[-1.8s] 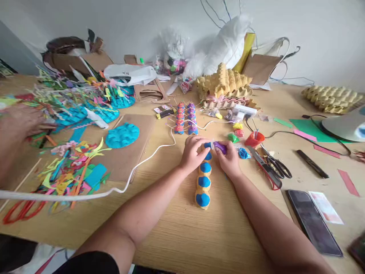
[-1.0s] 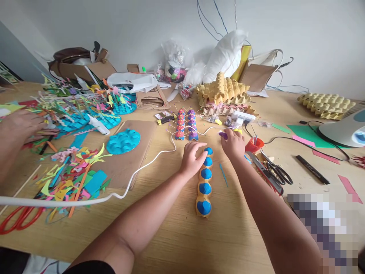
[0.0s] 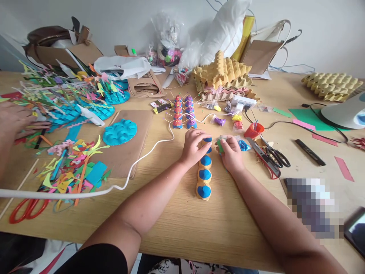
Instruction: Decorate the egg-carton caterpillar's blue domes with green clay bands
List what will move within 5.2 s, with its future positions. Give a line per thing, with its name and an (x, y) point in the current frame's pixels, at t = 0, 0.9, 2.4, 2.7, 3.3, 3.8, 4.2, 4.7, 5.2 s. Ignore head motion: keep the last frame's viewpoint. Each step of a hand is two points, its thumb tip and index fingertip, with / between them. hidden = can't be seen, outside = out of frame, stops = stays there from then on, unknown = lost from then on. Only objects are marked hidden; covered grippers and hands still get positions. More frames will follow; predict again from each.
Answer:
small bag of green clay: (221, 145) (208, 140) (208, 139) (214, 144) (225, 138) (224, 142) stops
left hand: (211, 141)/(211, 137) (201, 131)/(199, 133) (202, 131)/(198, 132) (209, 136)/(204, 137) (205, 137)/(205, 134) (212, 142)/(212, 140) stops
right hand: (220, 139)/(222, 139) (234, 139)/(235, 139) (220, 142)/(224, 130) (208, 148)/(214, 136) (220, 140)/(222, 139) (215, 143)/(220, 141) (218, 142)/(219, 143) stops

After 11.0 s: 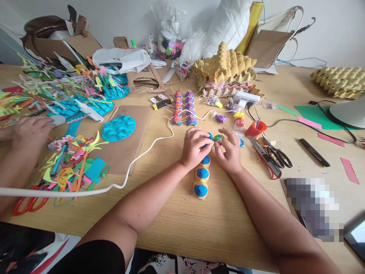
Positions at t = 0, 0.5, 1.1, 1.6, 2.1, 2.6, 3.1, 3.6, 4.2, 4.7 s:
left hand: (211, 142)/(212, 143) (211, 142)/(210, 142) (210, 143)/(210, 146) (211, 143)/(209, 141) (211, 144)/(211, 146) (210, 144)/(210, 147) (208, 140)/(207, 143) (206, 139)/(207, 143) (206, 138)/(204, 136) (209, 139)/(210, 137)
right hand: (215, 143)/(215, 146) (215, 144)/(213, 147) (214, 145)/(215, 151) (214, 144)/(212, 148) (213, 146)/(213, 150) (214, 146)/(213, 150) (213, 148)/(214, 149) (207, 149)/(214, 128) (209, 147)/(212, 138) (210, 145)/(212, 141)

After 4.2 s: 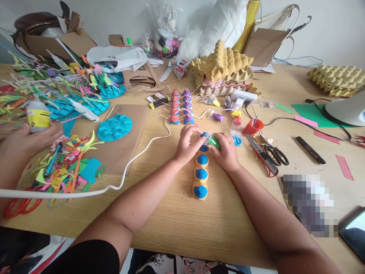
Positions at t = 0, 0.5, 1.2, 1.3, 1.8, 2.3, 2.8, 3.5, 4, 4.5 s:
left hand: (203, 137)/(201, 135) (207, 137)/(208, 135) (206, 136)/(207, 135) (204, 135)/(207, 134) (209, 140)/(207, 133) (210, 141)/(209, 137) (208, 140)/(209, 137) (206, 136)/(208, 134) (209, 139)/(211, 134) (210, 141)/(210, 133)
right hand: (206, 146)/(209, 137) (208, 144)/(209, 140) (214, 141)/(214, 138) (213, 141)/(214, 138) (213, 142)/(211, 140) (211, 144)/(213, 131) (210, 143)/(209, 136) (214, 144)/(212, 135) stops

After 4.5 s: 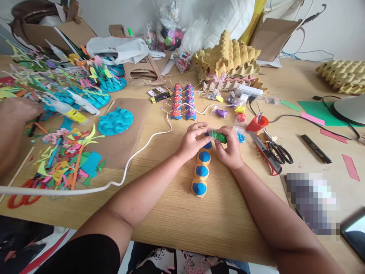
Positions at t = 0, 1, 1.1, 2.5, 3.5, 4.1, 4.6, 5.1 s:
left hand: (212, 137)/(213, 129) (211, 133)/(209, 133) (210, 133)/(208, 133) (212, 134)/(205, 121) (211, 133)/(206, 122) (211, 133)/(205, 120) (204, 127)/(202, 117) (212, 135)/(207, 123)

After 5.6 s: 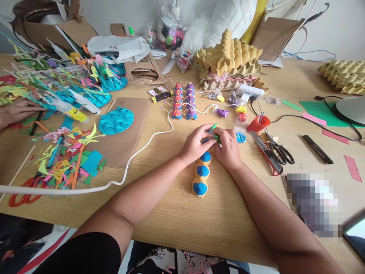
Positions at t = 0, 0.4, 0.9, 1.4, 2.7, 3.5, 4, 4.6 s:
egg-carton caterpillar with blue domes: (204, 162) (204, 162) (204, 162) (204, 162) (204, 162) (206, 153) (206, 148) (207, 142)
small bag of green clay: (216, 137) (217, 136) (220, 137) (221, 137) (233, 133) stops
small piece of green clay: (214, 126) (211, 122) (208, 122) (209, 126) (206, 126) (200, 122) stops
left hand: (215, 140)/(214, 126) (211, 136)/(213, 122) (212, 136)/(208, 121) (212, 137)/(208, 124) (190, 120)/(206, 125) (194, 120)/(200, 121) (197, 121)/(200, 120) (198, 122)/(201, 121)
right hand: (214, 140)/(210, 131) (211, 138)/(212, 129) (213, 137)/(214, 136) (215, 136)/(214, 138) (207, 145)/(215, 129) (220, 134)/(215, 134) (218, 135)/(213, 129) (217, 135)/(213, 129)

